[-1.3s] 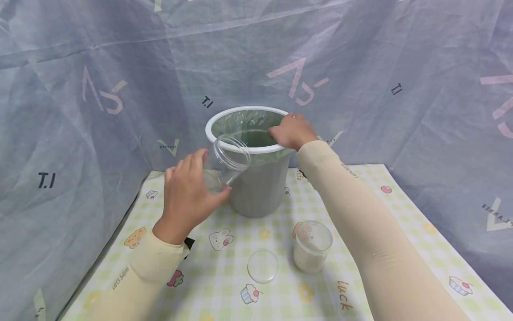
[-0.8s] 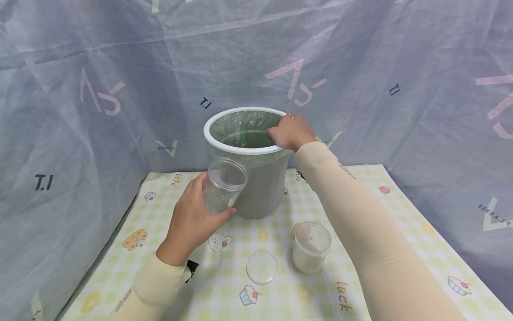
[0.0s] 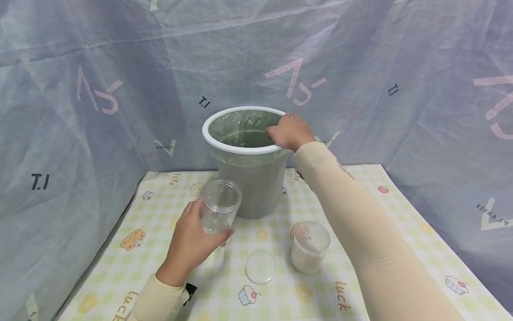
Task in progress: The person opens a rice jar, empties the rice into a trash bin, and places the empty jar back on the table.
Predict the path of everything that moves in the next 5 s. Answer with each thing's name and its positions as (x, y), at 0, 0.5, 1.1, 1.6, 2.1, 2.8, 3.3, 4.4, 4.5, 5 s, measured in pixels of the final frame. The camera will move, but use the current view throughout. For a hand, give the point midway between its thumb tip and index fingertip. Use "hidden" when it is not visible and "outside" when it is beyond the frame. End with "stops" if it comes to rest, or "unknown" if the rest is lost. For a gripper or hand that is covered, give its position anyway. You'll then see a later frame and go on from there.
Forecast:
empty clear plastic jar: (218, 209) (217, 220) (218, 229) (218, 237) (220, 244) (220, 249) (216, 251) stops
left hand: (220, 213) (220, 226) (221, 238) (224, 244) (225, 251) (223, 255) (220, 259) (215, 263) (212, 262) (197, 274)
right hand: (278, 122) (277, 122) (278, 121) (278, 122) (279, 122) (278, 122) (278, 121) (277, 132) (277, 130) (278, 115)

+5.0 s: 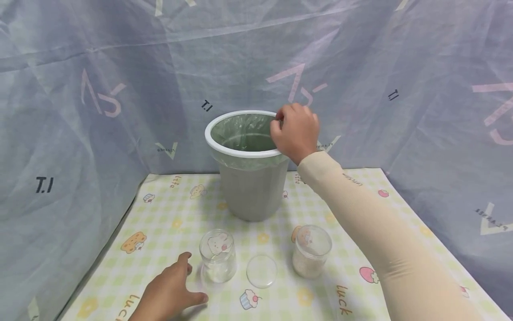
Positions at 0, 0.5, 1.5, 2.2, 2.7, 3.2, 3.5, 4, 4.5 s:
left hand: (199, 277) (205, 289) (245, 298) (268, 268) (281, 255) (285, 232) (287, 231) (292, 238) (291, 239)
right hand: (280, 120) (281, 127) (289, 164) (291, 203) (293, 228) (294, 238) (295, 239) (296, 239) (299, 238)

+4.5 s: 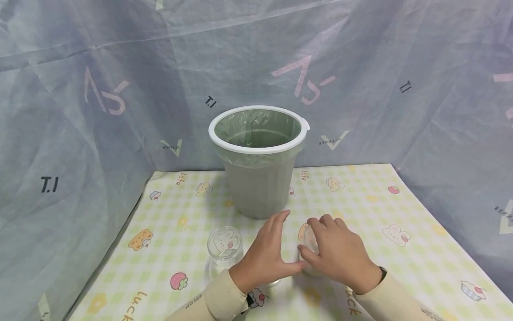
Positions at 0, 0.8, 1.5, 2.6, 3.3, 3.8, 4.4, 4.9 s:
clear jar with rice: (314, 251) (312, 239) (304, 238) (302, 239) (303, 241) (303, 242) stops
clear round jar lid: (318, 235) (326, 224) (319, 225) (315, 228) (316, 229) stops
left hand: (298, 238) (298, 237) (303, 240) (299, 245) (300, 249) (301, 251) stops
right hand: (306, 236) (312, 219) (304, 218) (307, 221) (307, 221) (308, 223) stops

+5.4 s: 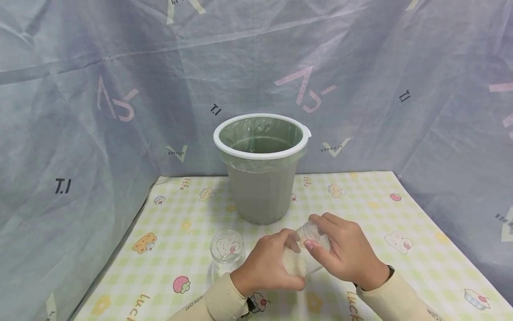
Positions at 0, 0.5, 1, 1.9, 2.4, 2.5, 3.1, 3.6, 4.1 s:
clear round jar lid: (316, 238) (318, 244) (320, 242) (314, 232) (315, 233) (316, 234) (319, 242) (322, 249) (320, 239)
left hand: (304, 262) (308, 266) (307, 264) (296, 247) (299, 252) (300, 254) (309, 263) (311, 270) (304, 258)
right hand: (307, 233) (308, 238) (308, 237) (305, 222) (306, 225) (307, 226) (307, 236) (309, 246) (309, 235)

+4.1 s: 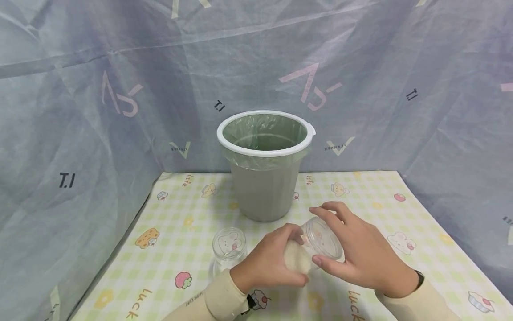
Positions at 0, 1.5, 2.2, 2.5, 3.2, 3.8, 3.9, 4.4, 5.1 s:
clear round jar lid: (323, 238) (325, 244) (325, 241) (322, 235) (323, 238) (328, 245) (329, 245) (334, 241) (349, 250)
left hand: (306, 257) (310, 266) (307, 259) (302, 252) (307, 257) (312, 268) (312, 269) (310, 264) (307, 257)
right hand: (313, 234) (313, 238) (311, 234) (310, 227) (313, 232) (316, 239) (316, 240) (323, 237) (331, 243)

